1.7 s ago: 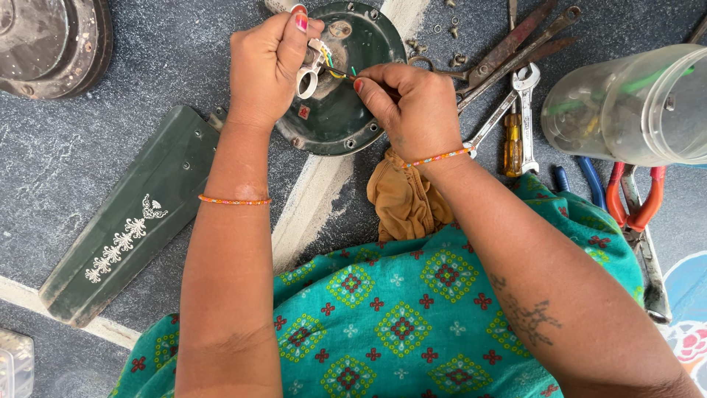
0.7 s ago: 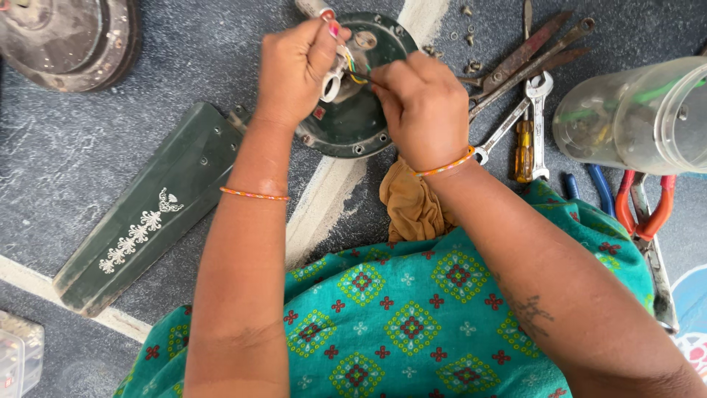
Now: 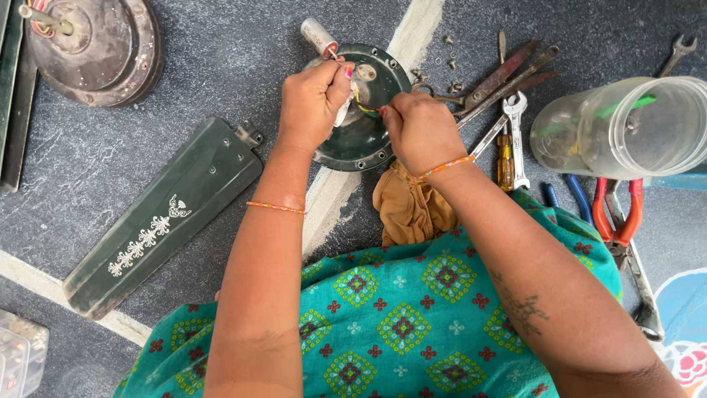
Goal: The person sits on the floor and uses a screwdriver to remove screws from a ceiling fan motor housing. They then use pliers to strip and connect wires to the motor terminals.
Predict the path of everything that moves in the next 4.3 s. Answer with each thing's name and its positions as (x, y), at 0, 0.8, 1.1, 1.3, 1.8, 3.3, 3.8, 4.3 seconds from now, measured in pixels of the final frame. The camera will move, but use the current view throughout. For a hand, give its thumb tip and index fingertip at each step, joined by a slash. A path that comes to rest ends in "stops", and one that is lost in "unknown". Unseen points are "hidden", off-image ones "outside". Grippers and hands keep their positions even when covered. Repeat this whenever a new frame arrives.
right hand: (385, 110)/(397, 116) (380, 129)/(385, 116) (383, 115)/(386, 113) (386, 111)/(389, 110) (386, 110)/(387, 110) (382, 117)/(382, 115) (378, 105)/(384, 116) (379, 106)/(384, 118)

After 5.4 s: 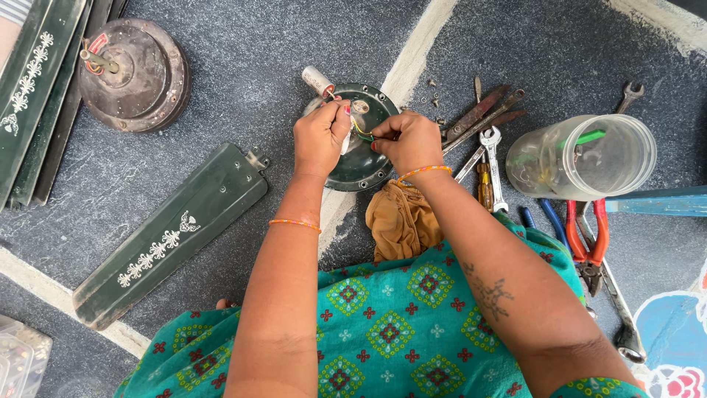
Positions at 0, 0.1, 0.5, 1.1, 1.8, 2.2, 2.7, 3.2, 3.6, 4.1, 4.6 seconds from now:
thin metal screwdriver: (377, 137) (377, 137) (372, 137) (376, 140) (377, 146) (379, 153) (399, 145) (388, 137) (391, 109) (385, 110) (363, 115)
left hand: (346, 106)/(346, 102) (347, 107)/(347, 103) (346, 107)/(347, 102) (349, 110)/(348, 109) (362, 136)/(351, 116) (351, 131)/(348, 115) (355, 133)/(352, 120) (355, 135)/(351, 119) (355, 135)/(349, 118) (355, 132)/(351, 118) (356, 133)/(348, 103)
right hand: (375, 146)/(377, 133) (372, 149)/(375, 137) (376, 140)/(378, 136) (373, 151)/(382, 141) (390, 146)/(385, 149) (383, 169)/(386, 151) (403, 153)/(400, 145) (375, 149)/(381, 141) (379, 121)/(376, 121) (369, 117)/(373, 121) (362, 125)/(358, 118)

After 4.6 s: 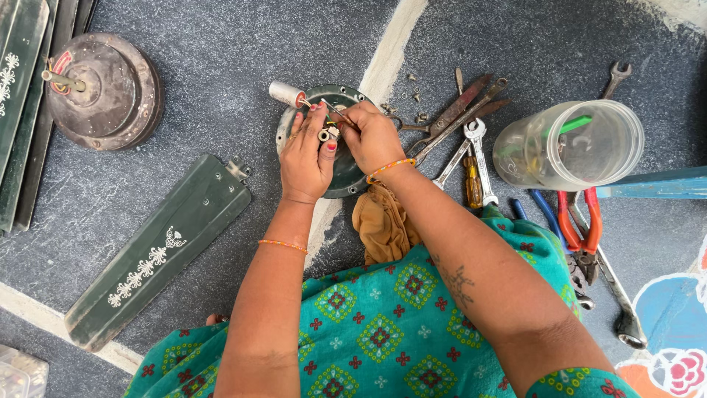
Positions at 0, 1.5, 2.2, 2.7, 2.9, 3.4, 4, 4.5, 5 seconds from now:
thin metal screwdriver: (341, 116) (352, 155) (351, 154) (350, 153) (349, 154) (346, 145) stops
right hand: (342, 127)/(337, 120) (365, 156)/(362, 164) (361, 158)/(359, 169) (355, 161)/(355, 167) (350, 172)/(359, 159) (347, 144)/(358, 141) (352, 148)/(351, 155) (349, 148)/(351, 143) (350, 152)/(351, 141)

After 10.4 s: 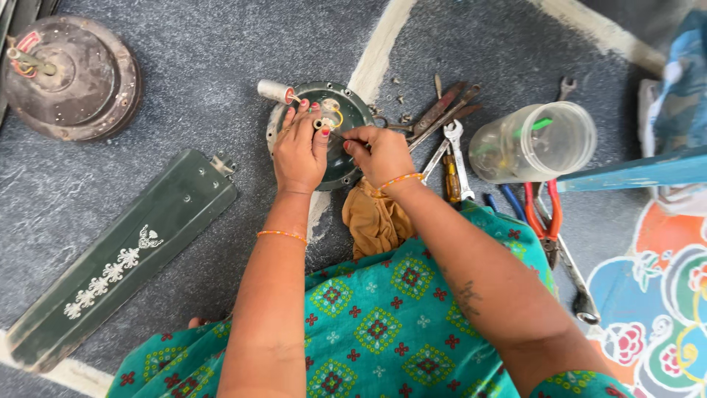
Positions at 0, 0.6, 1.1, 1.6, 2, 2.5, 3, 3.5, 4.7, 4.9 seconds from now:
thin metal screwdriver: (344, 136) (366, 156) (345, 144) (344, 145) (352, 148) (349, 146) (346, 144) (341, 140) (346, 141) (355, 140)
left hand: (327, 124)/(320, 113) (321, 124)/(319, 111) (322, 125)/(320, 117) (323, 125)/(321, 116) (327, 125)/(322, 116) (328, 126)/(324, 117) (328, 126)/(324, 116) (325, 124)/(320, 113) (326, 124)/(321, 113) (290, 139)/(275, 116)
right hand: (346, 145)/(346, 139) (362, 160)/(363, 159) (357, 151)/(353, 153) (356, 149)/(352, 152) (355, 159)/(359, 150) (356, 152)/(356, 150) (353, 152)/(354, 146) (351, 152)/(344, 142) (353, 148)/(354, 142) (356, 144)/(358, 139)

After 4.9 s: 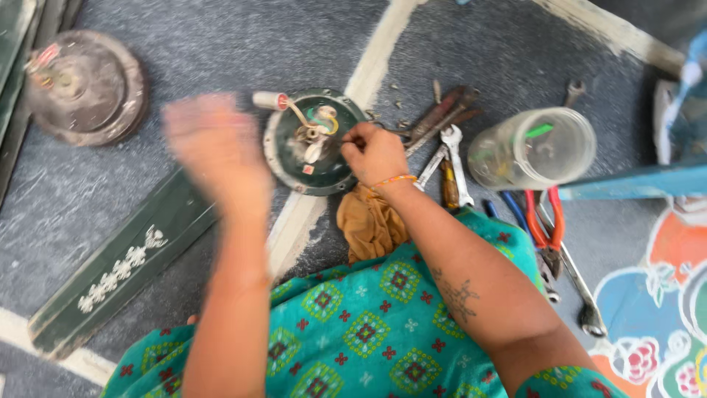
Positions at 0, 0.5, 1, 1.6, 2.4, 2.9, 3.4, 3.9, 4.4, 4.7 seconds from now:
left hand: (275, 139)/(260, 117) (99, 204)/(77, 196) (324, 158)/(302, 127) (312, 154)/(310, 125) stops
right hand: (345, 145)/(347, 140) (357, 147)/(358, 142) (359, 152)/(357, 146) (355, 159)/(353, 155) (352, 158)/(352, 153) (339, 159)/(351, 151) (347, 157)/(348, 151) (339, 155)/(346, 151) (348, 160)/(344, 147) (344, 163)/(343, 151)

